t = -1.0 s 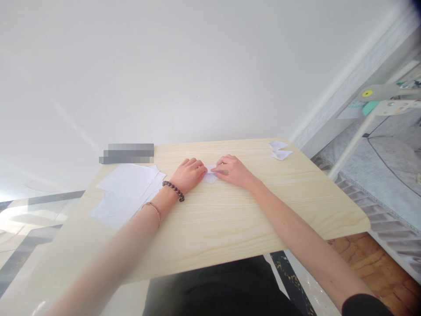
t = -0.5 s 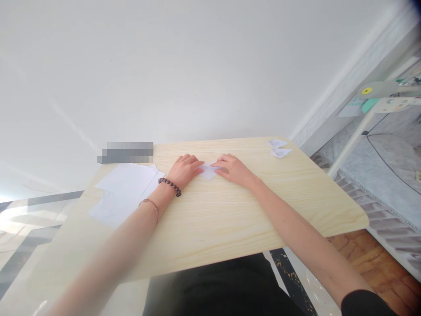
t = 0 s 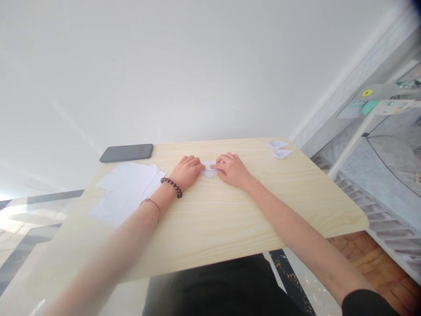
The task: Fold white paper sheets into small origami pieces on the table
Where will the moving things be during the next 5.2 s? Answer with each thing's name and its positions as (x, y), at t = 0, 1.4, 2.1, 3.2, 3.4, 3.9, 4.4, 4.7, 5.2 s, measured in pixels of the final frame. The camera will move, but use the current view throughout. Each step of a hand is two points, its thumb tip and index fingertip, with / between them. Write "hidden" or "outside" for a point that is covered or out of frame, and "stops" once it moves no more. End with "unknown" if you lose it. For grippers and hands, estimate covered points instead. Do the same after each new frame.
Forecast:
white folded origami paper: (209, 169) (208, 171) (208, 166) (209, 166) (209, 167) (212, 165) (217, 166) (212, 169) (216, 168)
left hand: (200, 170)/(205, 170) (205, 169)/(204, 164) (208, 168)/(203, 157) (209, 169)/(205, 157) (209, 169)/(205, 156) (205, 165)/(204, 156) (203, 167)/(205, 159) (208, 169)/(206, 161) (206, 170)/(206, 160)
right hand: (219, 170)/(211, 169) (215, 169)/(215, 166) (214, 169)/(214, 164) (213, 169)/(212, 164) (214, 169)/(212, 164) (219, 166)/(218, 161) (223, 167)/(222, 161) (218, 170)/(215, 163) (223, 168)/(220, 161)

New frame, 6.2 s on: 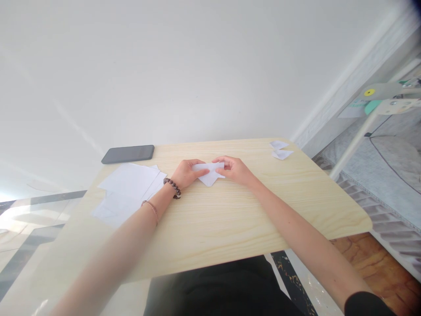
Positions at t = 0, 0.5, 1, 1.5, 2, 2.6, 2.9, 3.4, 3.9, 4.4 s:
white folded origami paper: (209, 172) (211, 174) (210, 173) (211, 163) stops
left hand: (209, 170)/(207, 168) (209, 171)/(206, 169) (208, 170)/(204, 166) (203, 164)/(203, 162) (201, 170)/(205, 169) stops
right hand: (218, 171)/(213, 163) (225, 175)/(215, 161) (220, 172)/(214, 170) (223, 164)/(220, 162) (222, 168)/(220, 170) (222, 166)/(220, 169) (221, 166)/(216, 167) (220, 165)/(217, 168) (221, 164)/(218, 167) (212, 170)/(216, 158)

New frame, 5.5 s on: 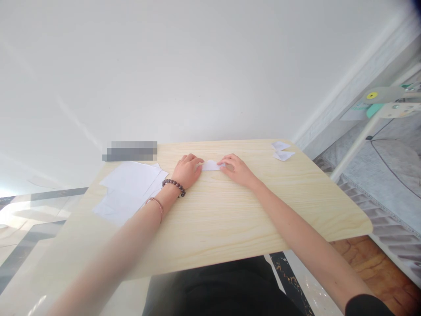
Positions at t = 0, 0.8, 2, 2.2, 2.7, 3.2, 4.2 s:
right hand: (223, 168)/(218, 164) (215, 170)/(212, 170) (222, 166)/(219, 168) (227, 163)/(224, 164) (227, 162)/(224, 163) (217, 168)/(215, 169) (217, 170)/(216, 170)

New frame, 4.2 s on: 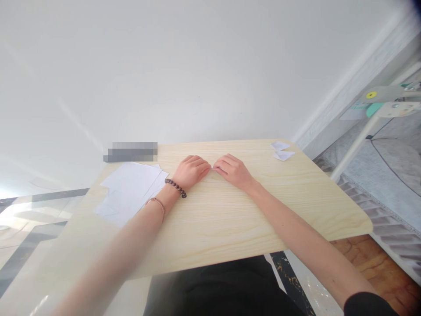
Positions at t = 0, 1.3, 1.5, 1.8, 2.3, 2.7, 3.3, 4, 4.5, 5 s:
white folded origami paper: (212, 169) (211, 166) (212, 164) (215, 165) (208, 162) (207, 168) (210, 167) (210, 165) (211, 160) (210, 164)
left hand: (208, 170)/(210, 169) (207, 165)/(208, 164) (206, 163)/(207, 163) (209, 169)/(210, 166) (206, 164)/(206, 160) (208, 165)/(208, 161) (210, 167)/(212, 166) (210, 167)/(212, 166) (199, 164)/(209, 156) (210, 167)/(211, 161)
right hand: (217, 170)/(216, 170) (220, 166)/(220, 166) (222, 163)/(221, 165) (224, 159)/(224, 164) (223, 163)/(220, 161) (218, 166)/(214, 160) (219, 167)/(216, 168) (218, 167)/(215, 167) (223, 162)/(219, 161) (218, 166)/(216, 156)

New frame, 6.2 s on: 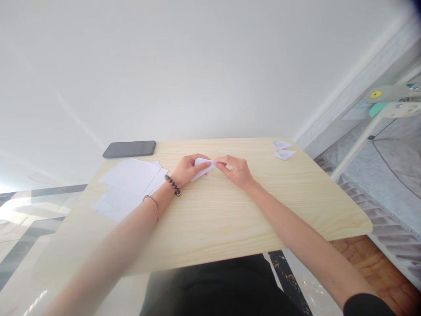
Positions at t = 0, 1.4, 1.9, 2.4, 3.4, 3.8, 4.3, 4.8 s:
white folded origami paper: (203, 168) (203, 175) (202, 175) (201, 175) (201, 175) (202, 176) (202, 173) (215, 163)
right hand: (219, 165)/(214, 164) (216, 170)/(216, 175) (217, 171)/(217, 176) (215, 172)/(219, 177) (216, 171)/(220, 177) (216, 171)/(220, 178) (218, 168)/(221, 175) (223, 162)/(222, 158)

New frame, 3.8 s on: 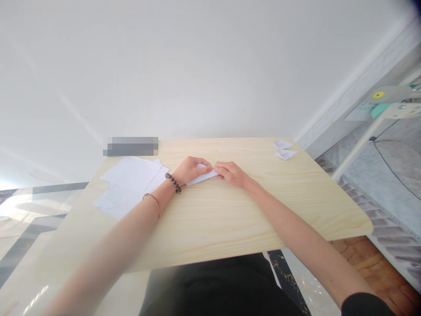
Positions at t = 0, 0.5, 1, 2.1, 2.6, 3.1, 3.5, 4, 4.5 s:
white folded origami paper: (203, 175) (203, 172) (216, 162) stops
left hand: (212, 168)/(210, 170) (212, 165)/(211, 162) (211, 164)/(208, 159) (210, 162)/(207, 158) (210, 162)/(210, 158) (209, 163)/(207, 159) (210, 164)/(209, 161) stops
right hand: (217, 170)/(221, 177) (219, 167)/(222, 174) (224, 162)/(223, 157) (223, 163)/(222, 161) (222, 163)/(220, 161) (222, 163)/(221, 161) (223, 161)/(222, 160) (221, 162)/(220, 162) (220, 163)/(217, 163)

